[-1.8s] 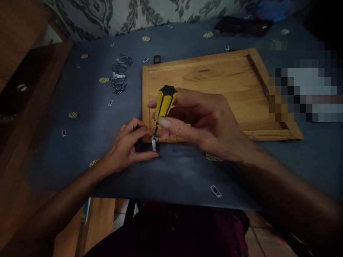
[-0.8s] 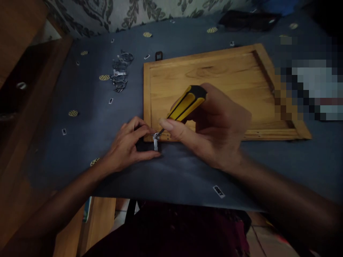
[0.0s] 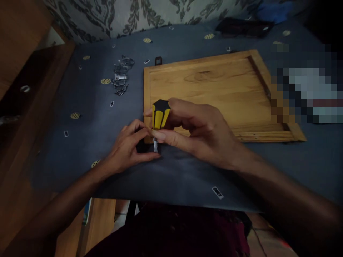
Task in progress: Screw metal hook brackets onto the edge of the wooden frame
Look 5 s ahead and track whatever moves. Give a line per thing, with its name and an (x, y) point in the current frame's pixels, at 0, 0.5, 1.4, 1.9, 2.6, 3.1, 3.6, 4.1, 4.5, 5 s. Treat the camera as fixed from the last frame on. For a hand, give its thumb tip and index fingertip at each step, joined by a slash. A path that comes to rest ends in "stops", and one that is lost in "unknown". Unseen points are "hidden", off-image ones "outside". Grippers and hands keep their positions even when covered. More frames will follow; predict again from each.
yellow and black screwdriver: (160, 117) (159, 124) (174, 109) (163, 124) (182, 112) (183, 110) (176, 115) (168, 118) (171, 116) (163, 123)
right hand: (151, 132)/(156, 132) (144, 136)/(166, 139) (155, 119)/(168, 126) (149, 135)/(163, 137) (150, 123)/(182, 128) (150, 126)/(182, 130) (152, 125)/(174, 131) (146, 134)/(161, 139) (149, 131)/(161, 137) (147, 136)/(165, 139)

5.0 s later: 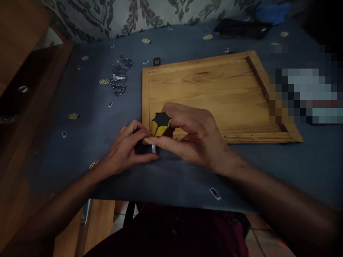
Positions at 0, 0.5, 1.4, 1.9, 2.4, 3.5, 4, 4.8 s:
yellow and black screwdriver: (160, 125) (195, 98) (172, 118) (165, 115) (194, 94) (161, 120) (165, 119) (173, 110)
right hand: (144, 137)/(162, 140) (159, 114)/(179, 126) (147, 128)/(165, 134) (149, 132)/(154, 131) (155, 112)/(176, 122) (146, 135)/(149, 135) (138, 131)/(163, 136) (146, 129)/(165, 130)

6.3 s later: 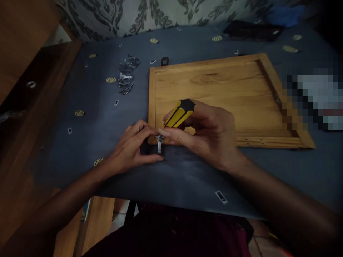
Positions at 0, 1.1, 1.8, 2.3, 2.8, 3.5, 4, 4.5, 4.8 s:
yellow and black screwdriver: (178, 116) (190, 113) (177, 118) (174, 118) (178, 117) (168, 120) (173, 120) (189, 109) (187, 111)
right hand: (154, 129)/(172, 133) (158, 129)/(181, 133) (149, 136)/(159, 127) (149, 132)/(163, 134) (153, 135)/(164, 135) (154, 142)/(162, 144) (156, 138)/(159, 140) (164, 126)/(164, 120) (163, 128)/(163, 125)

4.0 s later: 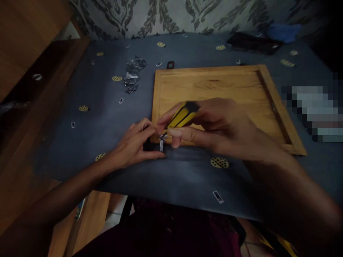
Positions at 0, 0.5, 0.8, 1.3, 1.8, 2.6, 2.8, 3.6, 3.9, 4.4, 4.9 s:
yellow and black screwdriver: (181, 117) (197, 108) (194, 110) (184, 118) (175, 124) (183, 116) (223, 95) (203, 113) (199, 115) (175, 114) (182, 121)
right hand: (165, 133)/(166, 135) (172, 122)/(171, 117) (171, 124)/(170, 123) (165, 135)/(170, 138) (154, 142)/(168, 141) (161, 133)/(165, 132) (180, 107)/(186, 118) (177, 123)/(179, 130) (175, 129)/(177, 130) (152, 125)/(161, 129) (162, 129)/(184, 140)

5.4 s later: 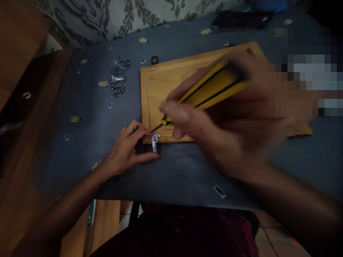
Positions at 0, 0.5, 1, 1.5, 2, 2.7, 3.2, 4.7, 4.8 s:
yellow and black screwdriver: (204, 91) (175, 110) (170, 116) (160, 115) (163, 119) (155, 117) hidden (168, 107) (167, 110)
right hand: (144, 103)/(177, 111) (145, 120)/(167, 123) (142, 127)/(162, 128) (131, 131)/(154, 130) (147, 133)/(162, 139) (130, 122)/(166, 133) (171, 70)/(207, 111) (145, 118)/(170, 124) (143, 121)/(167, 124)

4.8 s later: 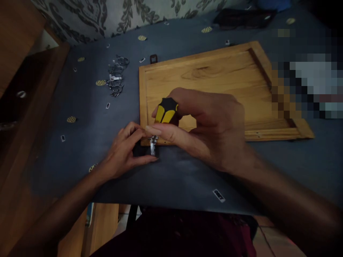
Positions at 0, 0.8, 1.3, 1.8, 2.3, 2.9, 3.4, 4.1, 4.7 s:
yellow and black screwdriver: (165, 113) hidden hidden hidden hidden hidden hidden (189, 136) hidden

